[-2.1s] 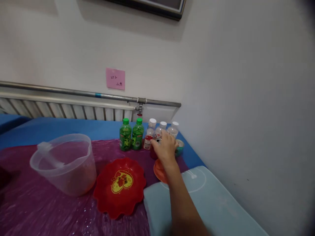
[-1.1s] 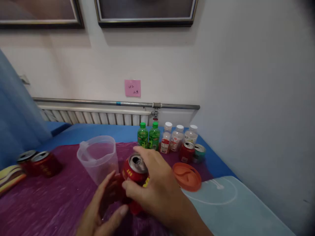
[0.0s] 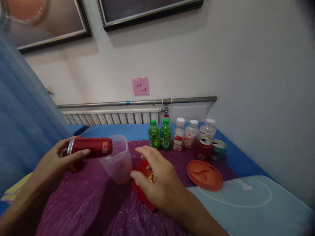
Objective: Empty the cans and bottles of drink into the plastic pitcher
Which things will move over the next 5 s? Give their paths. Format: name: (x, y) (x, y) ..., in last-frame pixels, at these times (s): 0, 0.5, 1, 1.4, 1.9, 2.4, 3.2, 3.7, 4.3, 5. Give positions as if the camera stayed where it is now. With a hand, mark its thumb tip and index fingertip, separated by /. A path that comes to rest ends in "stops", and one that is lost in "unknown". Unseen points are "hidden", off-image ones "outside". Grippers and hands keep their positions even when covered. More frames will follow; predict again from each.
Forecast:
red drink can: (91, 147) (108, 144) (111, 148) stops
left hand: (91, 147)/(82, 137) (114, 143)/(101, 131) (118, 145)/(107, 136) (118, 146)/(107, 136) (118, 146)/(106, 136) stops

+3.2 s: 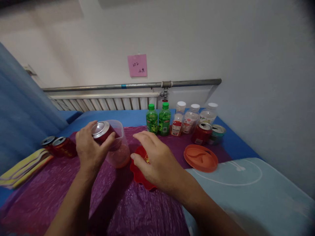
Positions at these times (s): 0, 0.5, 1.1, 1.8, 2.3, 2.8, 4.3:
red drink can: (103, 133) (104, 133) (104, 133) (103, 132) (95, 130) (86, 131) (73, 146)
left hand: (112, 131)/(98, 121) (112, 131)/(98, 121) (113, 131)/(98, 121) (113, 131)/(96, 120) (100, 126)/(81, 117) (89, 129)/(61, 116) (84, 156)/(77, 148)

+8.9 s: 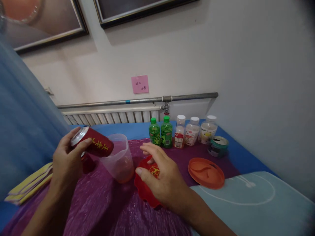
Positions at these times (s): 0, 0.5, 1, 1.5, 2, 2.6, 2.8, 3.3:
red drink can: (94, 142) (105, 142) (108, 143) stops
left hand: (91, 137)/(79, 127) (107, 138)/(93, 129) (113, 141)/(100, 129) (114, 141)/(101, 130) (115, 142)/(102, 130) stops

